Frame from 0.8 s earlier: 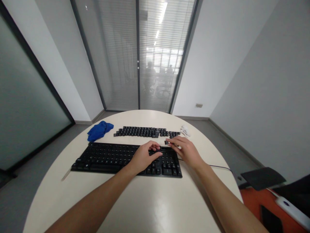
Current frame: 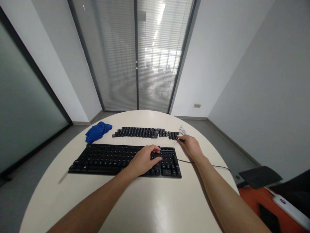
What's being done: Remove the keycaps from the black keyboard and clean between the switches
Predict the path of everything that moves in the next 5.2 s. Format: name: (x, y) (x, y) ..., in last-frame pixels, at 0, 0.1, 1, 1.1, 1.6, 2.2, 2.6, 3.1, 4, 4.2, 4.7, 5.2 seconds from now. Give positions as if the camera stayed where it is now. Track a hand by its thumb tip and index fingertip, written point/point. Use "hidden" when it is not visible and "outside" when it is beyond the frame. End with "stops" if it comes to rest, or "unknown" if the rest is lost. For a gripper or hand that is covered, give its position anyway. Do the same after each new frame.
wire keycap puller with black handle: (183, 140) (183, 140) (180, 145) (180, 144) (177, 145) (177, 144) (178, 145) (178, 144) (177, 149) (180, 151) (180, 152) (182, 143)
left hand: (160, 158)/(161, 152) (161, 158)/(161, 152) (166, 172)/(168, 160) (166, 172)/(167, 160) (166, 172)/(167, 160) (166, 172)/(167, 159) (166, 172)/(167, 160) (167, 177)/(167, 160) (167, 177)/(167, 160) unknown
right hand: (178, 140)/(177, 137) (179, 140)/(177, 136) (173, 143)/(175, 148) (172, 143)/(174, 148) (172, 144)/(174, 151) (171, 144)/(172, 150) (172, 146)/(173, 153) (172, 142)/(172, 149) (171, 152)/(176, 158) (173, 157)/(175, 161) (174, 159)/(176, 162) (174, 149)/(175, 152)

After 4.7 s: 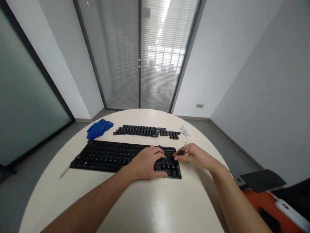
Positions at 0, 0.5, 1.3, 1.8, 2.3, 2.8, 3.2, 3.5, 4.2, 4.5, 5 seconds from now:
wire keycap puller with black handle: (181, 152) (183, 143) (170, 147) (169, 148) (170, 146) stops
long black keycap: (175, 160) (174, 156) (160, 149) (158, 148) (159, 148) (159, 149) (160, 148) (158, 147) (159, 146) (159, 147) (159, 149)
left hand: (167, 177)/(167, 160) (167, 172)/(167, 159) (160, 155)/(160, 151) (157, 151)/(157, 148) (157, 151)/(157, 147) (158, 152)/(160, 148) (158, 152)/(158, 146) (156, 150)/(154, 148) (157, 149)/(157, 146) (157, 150)/(157, 147) (157, 151)/(158, 148)
right hand: (175, 159)/(176, 162) (175, 148)/(176, 152) (163, 147)/(159, 145) (164, 146)/(158, 142) (164, 145)/(161, 144) (164, 146)/(162, 145) (165, 143)/(163, 145) (163, 144)/(161, 143) (165, 143)/(161, 144) (163, 144)/(158, 143) (163, 144)/(160, 147)

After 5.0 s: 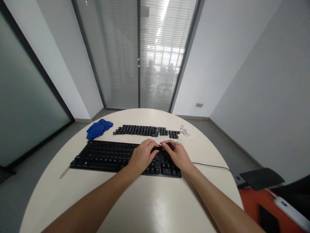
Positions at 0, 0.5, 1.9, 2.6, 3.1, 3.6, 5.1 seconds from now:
wire keycap puller with black handle: (170, 145) (169, 146) (170, 151) (188, 141) (187, 140) (188, 137) (190, 137)
long black keycap: (159, 148) (159, 148) (159, 148) (179, 137) (181, 137) stops
right hand: (163, 143)/(160, 146) (166, 146)/(161, 146) (160, 157)/(159, 150) (180, 142)/(180, 135) (183, 140)/(182, 133) (185, 138)/(186, 134) (185, 136)/(186, 139)

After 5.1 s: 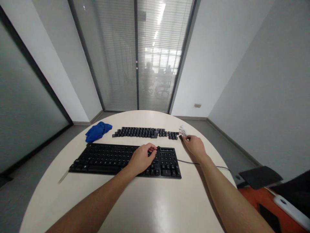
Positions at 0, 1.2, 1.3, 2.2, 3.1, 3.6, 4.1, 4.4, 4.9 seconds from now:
black keyboard: (126, 161) (126, 161) (126, 161) (131, 162) (174, 167) stops
wire keycap puller with black handle: (188, 138) (186, 138) (186, 138) (173, 148) (157, 140) (146, 154) (138, 154) (132, 152) (120, 147)
left hand: (155, 151)/(157, 150) (156, 153)/(158, 152) (156, 153)/(158, 152) (144, 146)/(144, 143) (127, 152)/(134, 147) (131, 147)/(135, 146) (141, 156)/(146, 149) (136, 154)/(137, 152) (127, 151)/(128, 152)
right hand: (183, 136)/(185, 139) (181, 136)/(183, 138) (181, 136)/(183, 138) (168, 154)/(170, 149) (150, 133)/(151, 147) (138, 157)/(139, 157) (133, 162)/(138, 167) (134, 161)/(133, 163) (135, 163)/(128, 159)

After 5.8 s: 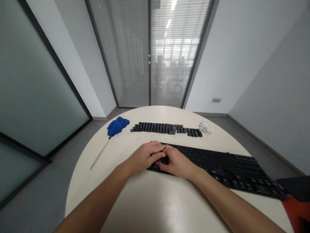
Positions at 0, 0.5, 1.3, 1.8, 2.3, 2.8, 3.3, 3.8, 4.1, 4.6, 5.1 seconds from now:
wire keycap puller with black handle: (161, 152) (158, 151) (154, 148) (154, 149) (156, 150) (161, 148) (162, 146) (168, 142) (169, 143) (172, 145) (168, 149)
wide black keycap: (152, 159) (152, 159) (152, 159) (150, 155) (150, 158) (150, 152) (152, 148) (137, 136) (134, 134) (133, 133) (132, 133)
left hand: (165, 153)/(166, 160) (161, 153)/(159, 158) (158, 151)/(158, 153) (148, 158)/(151, 153) (151, 161)/(150, 161) (152, 153)/(152, 152) (152, 148)/(154, 148) (134, 136)/(135, 135) (131, 135)/(132, 134) (130, 134)/(130, 131) (130, 134)/(130, 130)
right hand: (159, 163)/(156, 160) (157, 162)/(152, 160) (155, 161)/(154, 155) (153, 157)/(154, 153) (151, 157)/(152, 157) (154, 151)/(155, 153) (157, 147)/(156, 147) (165, 140)/(163, 141) (165, 141)/(162, 141) (168, 146)/(166, 145) (165, 151)/(163, 151)

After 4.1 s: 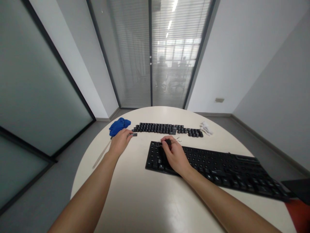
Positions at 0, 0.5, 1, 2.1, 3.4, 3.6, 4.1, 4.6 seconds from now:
wire keycap puller with black handle: (168, 142) (171, 145) (167, 148) (167, 150) (170, 142) stops
small black keycap: (160, 161) (160, 161) (160, 161) (160, 161) (163, 146) stops
left hand: (132, 135)/(133, 134) (130, 135)/(131, 132) (131, 134)/(130, 131) (159, 164)/(160, 159) (162, 157)/(164, 153) (162, 157)/(164, 153) (163, 156)/(166, 151) (160, 150)/(162, 146)
right hand: (164, 141)/(161, 141) (167, 146)/(165, 145) (164, 151)/(163, 150) (163, 154)/(162, 154) (166, 144)/(163, 145) stops

